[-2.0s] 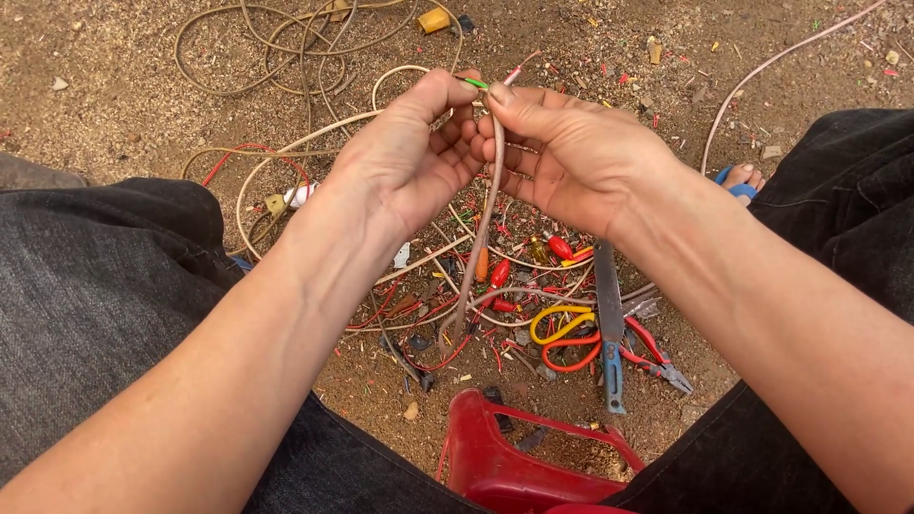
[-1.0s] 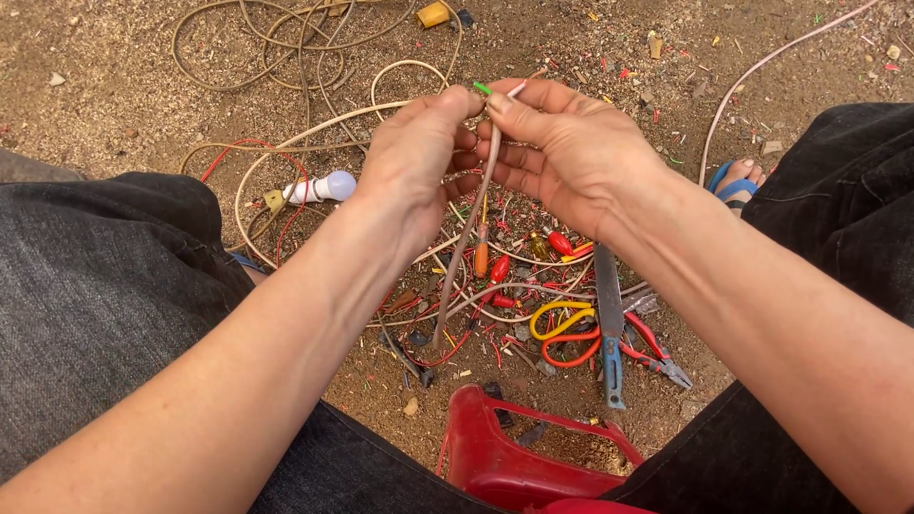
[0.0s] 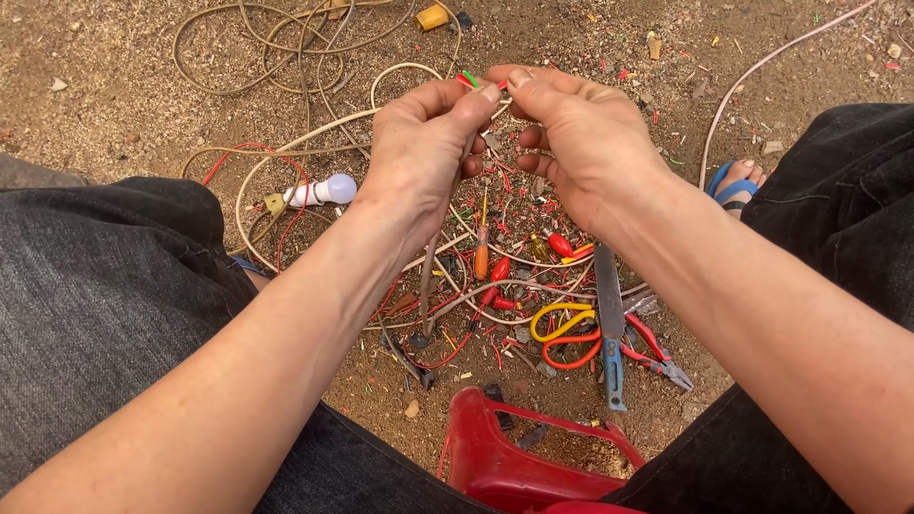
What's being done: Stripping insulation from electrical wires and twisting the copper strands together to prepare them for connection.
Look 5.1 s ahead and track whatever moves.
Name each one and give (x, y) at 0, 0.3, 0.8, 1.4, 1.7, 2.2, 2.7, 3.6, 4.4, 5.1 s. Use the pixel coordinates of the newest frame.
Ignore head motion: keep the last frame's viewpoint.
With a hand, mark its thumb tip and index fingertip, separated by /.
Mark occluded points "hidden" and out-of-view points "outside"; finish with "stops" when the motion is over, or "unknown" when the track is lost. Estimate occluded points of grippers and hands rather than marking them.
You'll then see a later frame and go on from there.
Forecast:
gray multi-core electrical cable: (430, 257) (398, 263) (410, 271) (438, 244) (392, 289) (415, 304) (416, 312) (417, 285) (395, 315) (386, 324)
blue-handled knife: (610, 320) (610, 320) (610, 320) (610, 320) (610, 320) (610, 320) (610, 304) (626, 154) (496, 292) (503, 297)
left hand: (497, 88)/(482, 109) (496, 124)/(487, 135) (487, 156)/(488, 163) (488, 154)/(477, 145) (450, 159)/(442, 154) (479, 194)/(472, 188) (476, 209)/(474, 206) (475, 188)/(477, 182) (437, 207)/(451, 212) (466, 203)/(468, 207)
right hand: (506, 84)/(495, 75) (502, 101)/(491, 90) (493, 122)/(487, 136) (498, 159)/(496, 145) (519, 241)/(517, 239) (615, 329)/(617, 332) (601, 312)/(637, 312) (631, 146)/(631, 138) (440, 240)/(448, 218) (445, 255)/(480, 204)

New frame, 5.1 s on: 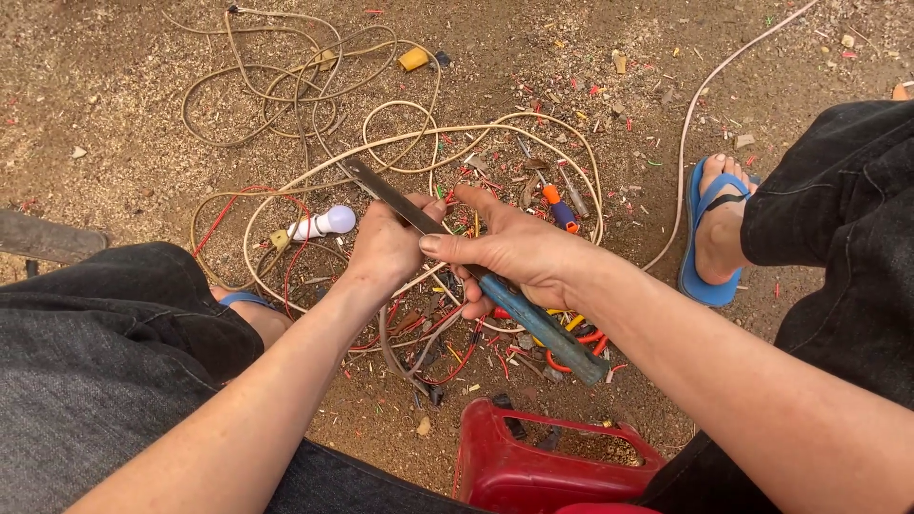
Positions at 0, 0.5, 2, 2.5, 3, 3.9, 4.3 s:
gray multi-core electrical cable: (383, 321) (378, 305) (369, 298) (379, 326) (407, 318) (387, 280) (392, 285)
blue-handled knife: (474, 268) (475, 246) (479, 235) (481, 228) (477, 222) (480, 217) (482, 211)
left hand: (446, 204)/(449, 208) (431, 187)/(445, 201) (425, 208)/(444, 230) (431, 194)/(443, 204) (435, 188)/(435, 189) (432, 193)/(444, 199) (446, 179)/(458, 196)
right hand: (422, 240)/(457, 202) (436, 218)/(459, 176) (447, 214)/(448, 191) (443, 199)/(444, 178) (445, 193)/(445, 172) (450, 212)/(442, 147) (451, 199)/(461, 164)

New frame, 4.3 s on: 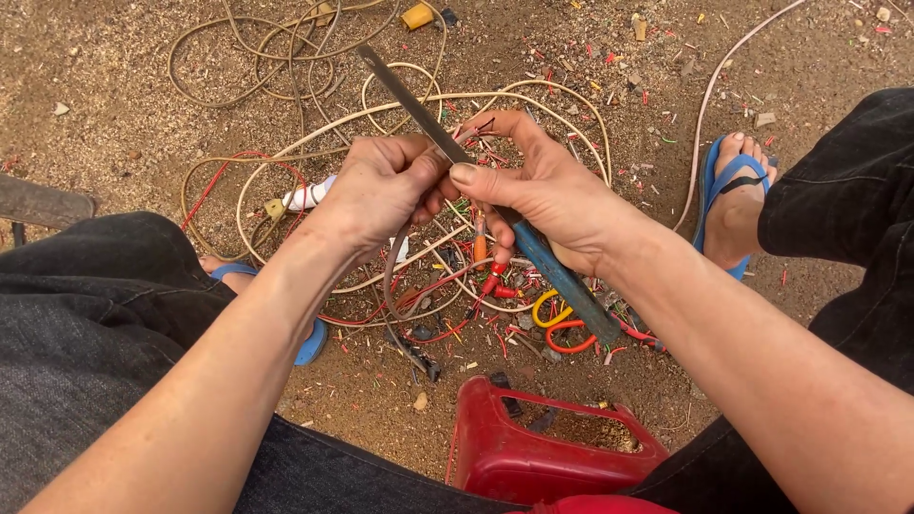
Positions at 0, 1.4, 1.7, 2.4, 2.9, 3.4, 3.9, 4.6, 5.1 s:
gray multi-core electrical cable: (390, 268) (378, 293) (368, 278) (369, 295) (374, 307) (386, 311) (386, 307) (407, 260) (387, 266)
blue-handled knife: (491, 197) (483, 190) (483, 192) (485, 205) (516, 229) (540, 160) (538, 165) stops
left hand: (450, 155)/(463, 175) (439, 144)/(464, 167) (430, 145)/(455, 165) (440, 170)/(461, 179) (439, 155)/(444, 182) (452, 164)/(473, 163) (468, 161)/(477, 152) (453, 152)/(466, 153) (437, 140)/(446, 133)
right hand: (456, 179)/(467, 139) (450, 177)/(465, 138) (445, 184)/(451, 141) (447, 185)/(462, 157) (448, 157)/(459, 152) (479, 139)/(488, 140) (481, 130)/(489, 139) (486, 140)/(499, 141) (488, 143)/(495, 145)

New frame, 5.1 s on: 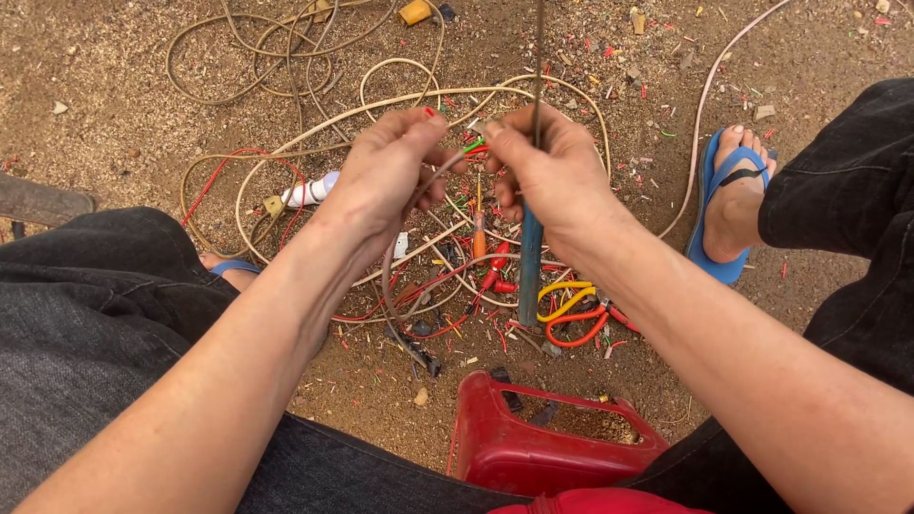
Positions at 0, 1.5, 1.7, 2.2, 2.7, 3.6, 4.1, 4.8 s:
gray multi-core electrical cable: (388, 257) (363, 265) (360, 261) (359, 262) (368, 271) (329, 269) (330, 263) (354, 270)
blue-handled knife: (536, 157) (481, 206) (481, 207) (481, 205) (485, 201) (481, 197) (483, 193) (484, 183)
left hand: (438, 129)/(446, 124) (415, 140)/(446, 143) (421, 140)/(447, 153) (420, 141)/(432, 161) (438, 160)/(461, 161) (427, 134)/(448, 150) (414, 138)/(420, 166) (409, 134)/(414, 162)
right hand: (489, 132)/(496, 134) (446, 187)/(432, 128) (447, 188)/(435, 131) (446, 183)/(438, 142) (449, 173)/(452, 147) (449, 177)/(427, 132) (463, 186)/(427, 133) (476, 189)/(433, 137)

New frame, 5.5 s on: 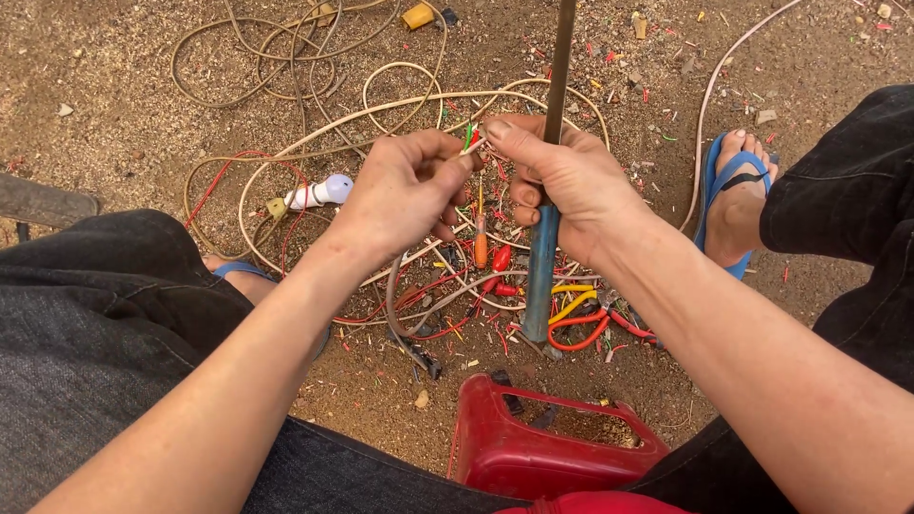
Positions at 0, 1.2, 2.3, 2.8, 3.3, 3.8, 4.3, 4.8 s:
gray multi-core electrical cable: (391, 286) (377, 297) (360, 282) (361, 281) (357, 288) (369, 308) (352, 304) (332, 288)
blue-handled knife: (550, 171) (530, 178) (484, 204) (483, 213) (480, 214) (480, 214) (476, 210) (469, 213)
left hand: (470, 166)/(474, 162) (434, 152)/(458, 164) (430, 148)/(425, 183) (424, 159)/(414, 194) (430, 165)/(452, 182) (429, 173)/(438, 188) (417, 167)/(438, 183) (411, 171)/(397, 209)
right hand: (489, 123)/(493, 127) (468, 128)/(477, 156) (447, 190)/(430, 144) (445, 187)/(434, 142) (443, 192)/(437, 153) (441, 185)/(439, 153) (442, 185)/(430, 143) (440, 208)/(421, 162)

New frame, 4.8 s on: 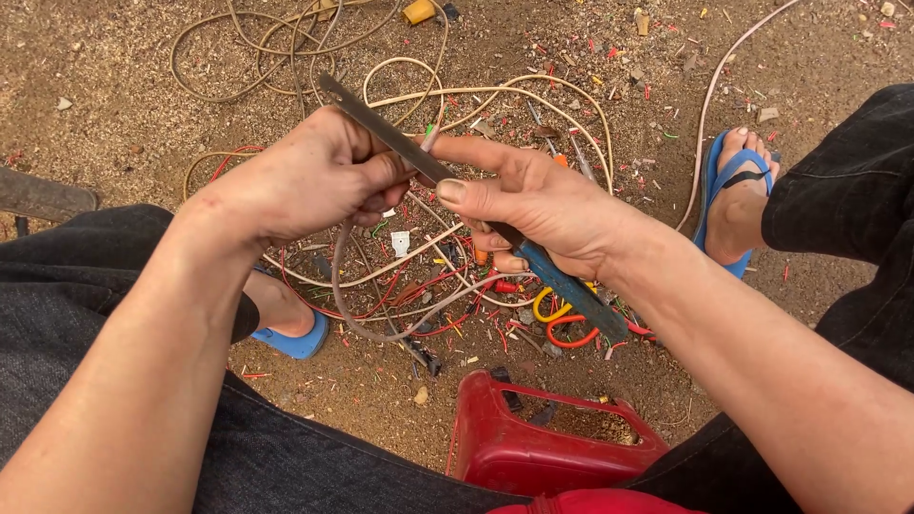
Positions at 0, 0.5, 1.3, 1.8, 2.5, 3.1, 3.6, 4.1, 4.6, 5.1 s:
gray multi-core electrical cable: (336, 278) (339, 282) (352, 279) (375, 299) (388, 293) (400, 303) (389, 304) (387, 303) (403, 315) (385, 300)
blue-handled knife: (474, 204) (484, 203) (496, 195) (498, 192) (546, 159) (534, 177) (533, 179) (538, 217) (529, 214) (545, 240)
left hand: (416, 162)/(401, 199) (415, 183)/(442, 199) (442, 159)/(451, 178) (443, 146)/(438, 155) (443, 149)/(437, 176) (444, 157)/(451, 165) (457, 169)/(479, 176) (447, 152)/(464, 173) (464, 171)/(480, 184) (471, 163)/(484, 183)
right hand: (446, 198)/(425, 152) (467, 209)/(426, 162) (472, 190)/(438, 142) (469, 179)/(447, 138) (482, 123)/(471, 118) (472, 146)/(484, 150) (486, 160)/(501, 169) (469, 158)/(482, 148) (490, 196)/(490, 194) (497, 167)/(495, 182)

